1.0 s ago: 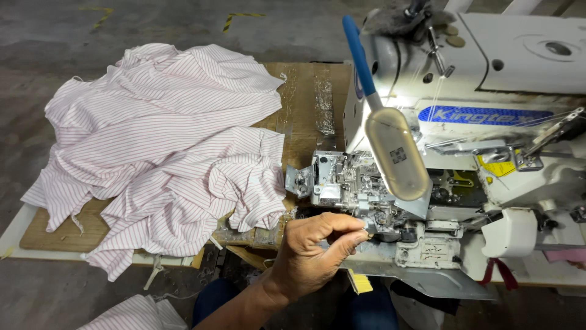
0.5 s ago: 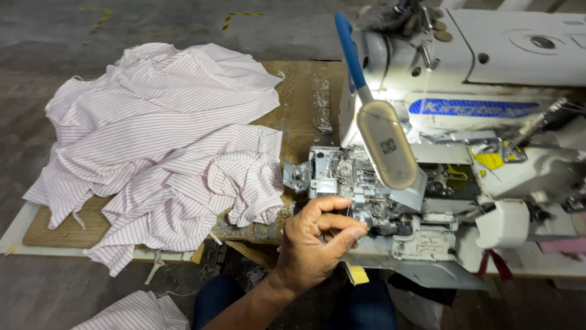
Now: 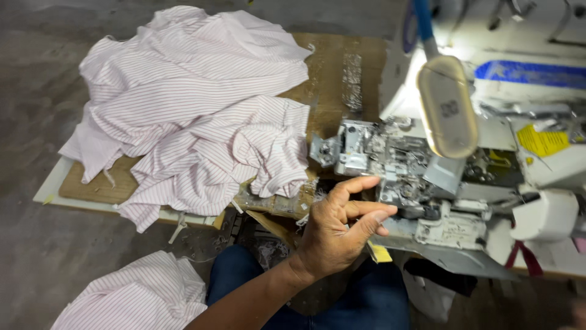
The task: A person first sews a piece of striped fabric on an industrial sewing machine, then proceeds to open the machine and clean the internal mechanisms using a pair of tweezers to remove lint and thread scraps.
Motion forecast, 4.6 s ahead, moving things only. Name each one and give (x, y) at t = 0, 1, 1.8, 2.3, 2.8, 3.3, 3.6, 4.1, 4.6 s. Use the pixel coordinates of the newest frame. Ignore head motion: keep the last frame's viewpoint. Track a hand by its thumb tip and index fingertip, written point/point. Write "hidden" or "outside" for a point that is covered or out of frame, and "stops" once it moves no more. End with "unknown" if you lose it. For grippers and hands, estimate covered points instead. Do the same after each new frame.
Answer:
metal tweezers: hidden (411, 232) (412, 228) (434, 212) (430, 163) (412, 154) (408, 153) (413, 155) (415, 156)
left hand: (384, 215)/(376, 180) (378, 218)/(372, 187) (385, 218)/(390, 211) (397, 199)/(399, 198) (342, 250)/(344, 237) (265, 255)/(266, 246) (283, 190)/(284, 185) (295, 202)/(293, 194) (277, 203)/(277, 193)

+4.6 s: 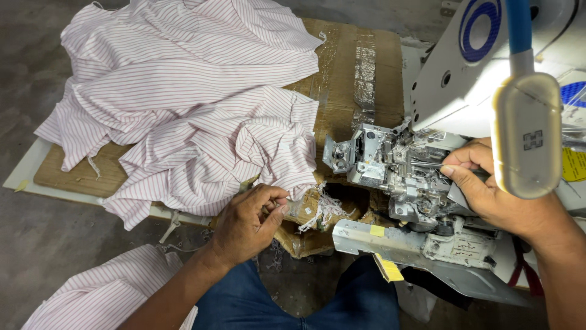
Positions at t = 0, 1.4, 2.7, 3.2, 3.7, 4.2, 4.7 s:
metal tweezers: (436, 166) (428, 164) (459, 187) (463, 185) (448, 183) (473, 204) (456, 202)
left hand: (285, 208)/(285, 197) (353, 171)/(353, 156) (252, 288)/(252, 277) (252, 288)/(252, 277) (249, 290)/(249, 279) (248, 289)/(244, 276) (239, 281)/(229, 269)
right hand: (450, 172)/(448, 169) (439, 166)/(439, 165) (469, 193)/(481, 198) (472, 190)/(486, 198) (443, 179)/(452, 186) (469, 196)/(479, 208) (463, 207)/(468, 214)

